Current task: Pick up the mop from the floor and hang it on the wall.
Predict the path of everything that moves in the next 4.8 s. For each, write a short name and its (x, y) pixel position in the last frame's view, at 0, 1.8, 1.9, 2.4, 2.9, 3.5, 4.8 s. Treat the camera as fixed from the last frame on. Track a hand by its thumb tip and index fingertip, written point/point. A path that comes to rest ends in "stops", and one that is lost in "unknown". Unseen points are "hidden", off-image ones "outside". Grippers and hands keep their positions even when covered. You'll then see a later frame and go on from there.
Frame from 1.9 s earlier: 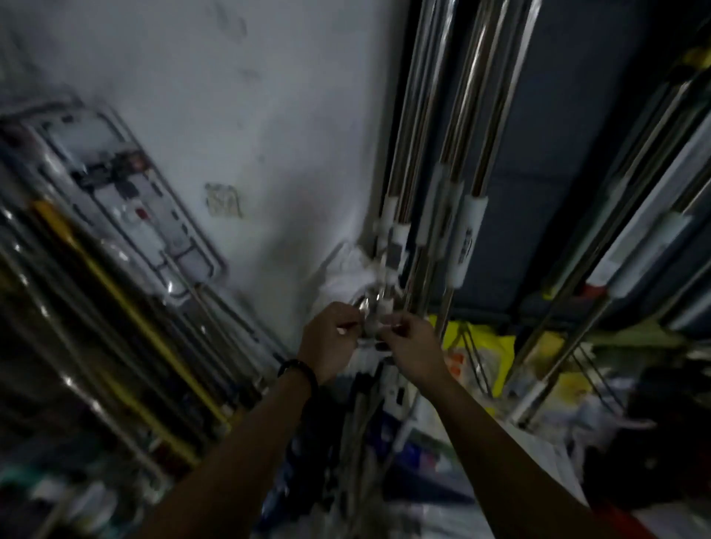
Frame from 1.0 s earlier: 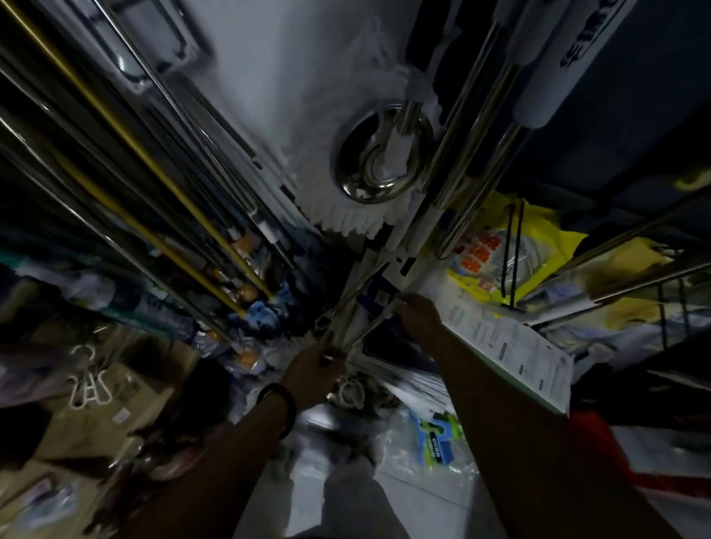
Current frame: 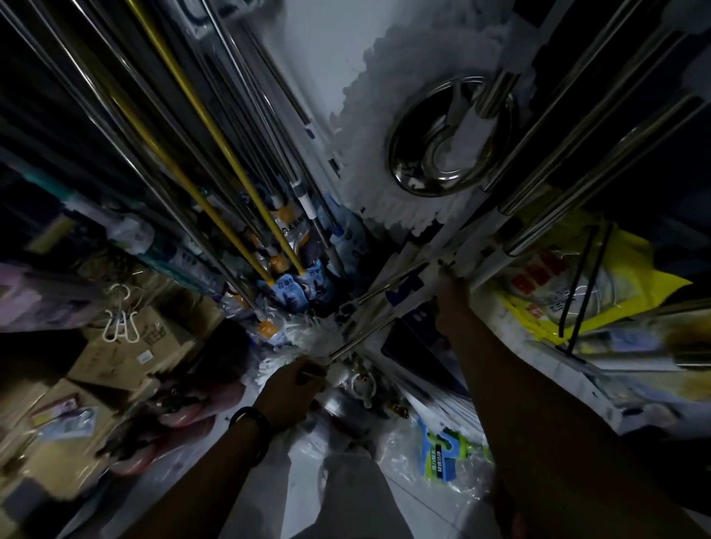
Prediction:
left hand: (324, 380)/(326, 376) outside unknown

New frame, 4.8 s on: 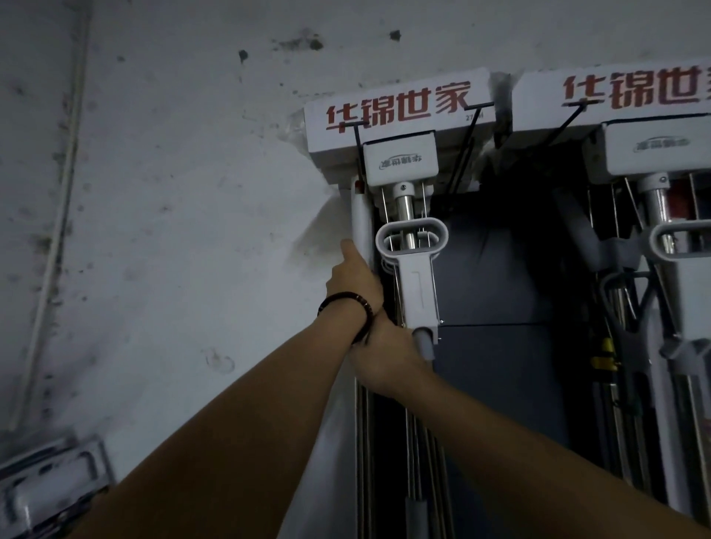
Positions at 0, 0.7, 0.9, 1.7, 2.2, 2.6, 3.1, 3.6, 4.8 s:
spin mop with steel pole and white orange-tipped grip: (364, 406) (367, 477) stops
left hand: (367, 273)/(351, 247) (331, 464)/(331, 460) outside outside unknown
right hand: (357, 344)/(361, 329) (334, 528)/(341, 483) outside outside outside outside outside unknown

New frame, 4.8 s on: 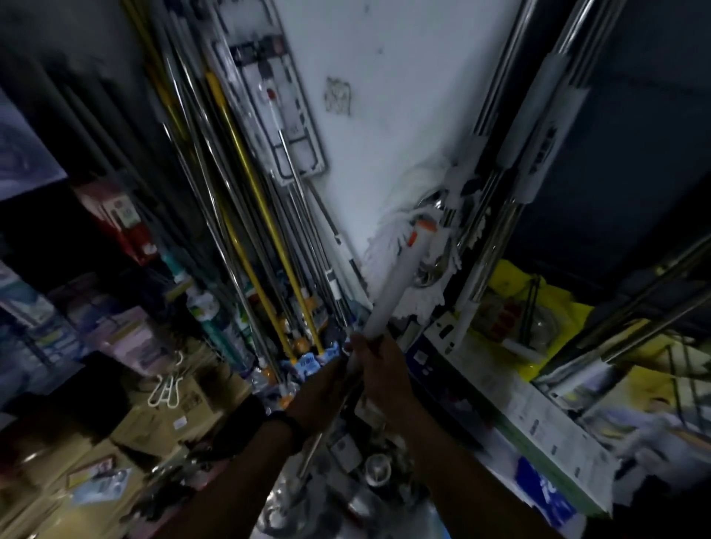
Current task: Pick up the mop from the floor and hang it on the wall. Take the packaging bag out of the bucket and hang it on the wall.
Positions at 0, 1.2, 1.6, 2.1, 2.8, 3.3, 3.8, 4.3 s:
spin mop with steel pole and white orange-tipped grip: (350, 378) outside outside outside outside outside stops
left hand: (347, 375)/(361, 382) outside outside outside outside outside (512, 305)/(516, 303) outside
right hand: (353, 333)/(354, 341) outside outside outside outside outside (547, 332)/(540, 328) outside

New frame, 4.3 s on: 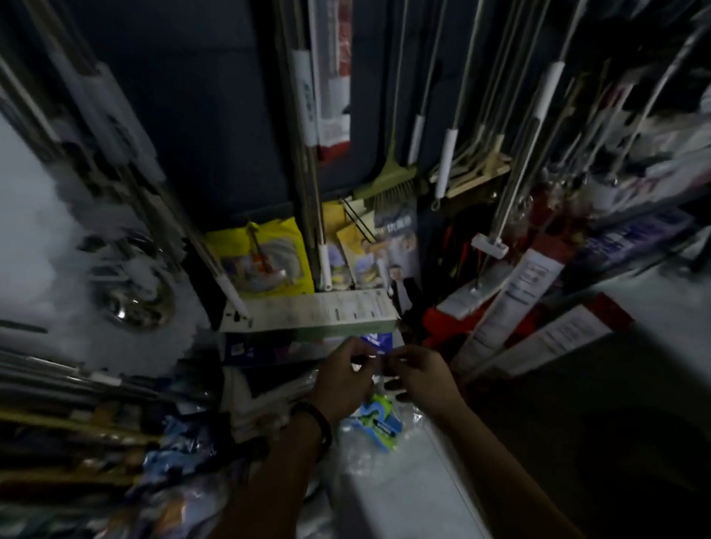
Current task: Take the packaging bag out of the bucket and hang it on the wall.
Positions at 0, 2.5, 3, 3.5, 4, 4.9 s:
long white packaging bag with red ends: (550, 342) hidden (553, 341) (537, 321) (523, 280) (504, 71)

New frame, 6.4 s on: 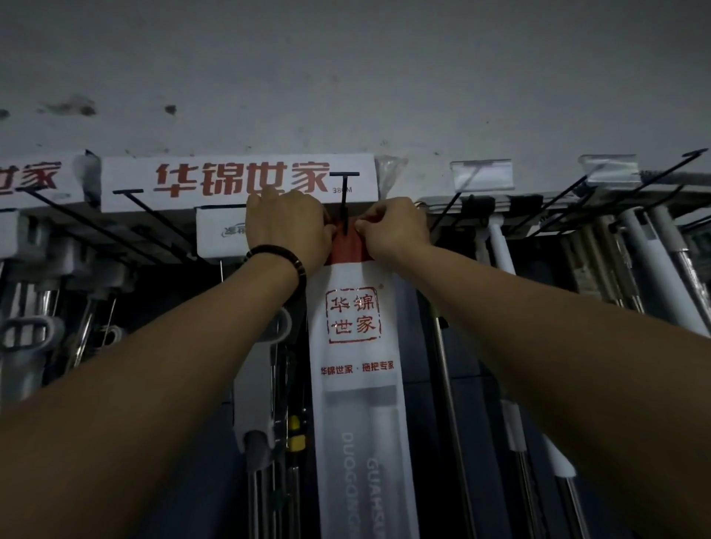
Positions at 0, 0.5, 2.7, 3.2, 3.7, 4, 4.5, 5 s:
long white packaging bag with red ends: (361, 433) (363, 461) outside stops
left hand: (335, 221)/(315, 225) (372, 278)/(375, 256) unknown
right hand: (358, 218)/(358, 220) (395, 290)/(398, 285) unknown

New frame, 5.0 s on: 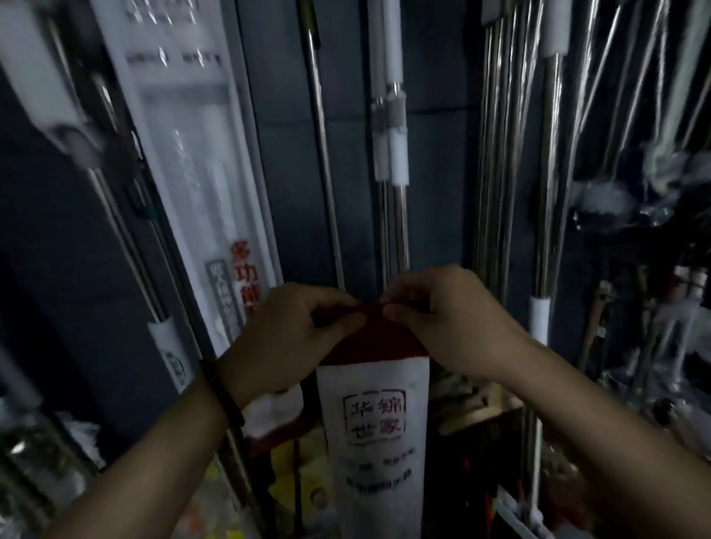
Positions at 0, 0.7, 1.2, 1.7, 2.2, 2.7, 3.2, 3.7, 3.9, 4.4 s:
long white packaging bag with red ends: (378, 467) (274, 215) (200, 141) (192, 146) (222, 147) (235, 152) stops
squeegee with white and steel pole and black-and-white head: (397, 122) (397, 122) (397, 122) (397, 122) (397, 122) (390, 117) (397, 110) (389, 114) (392, 106) (385, 84)
left hand: (364, 316)/(373, 313) outside outside outside outside outside outside outside outside outside
right hand: (388, 306)/(379, 312) outside outside outside outside outside outside outside outside outside

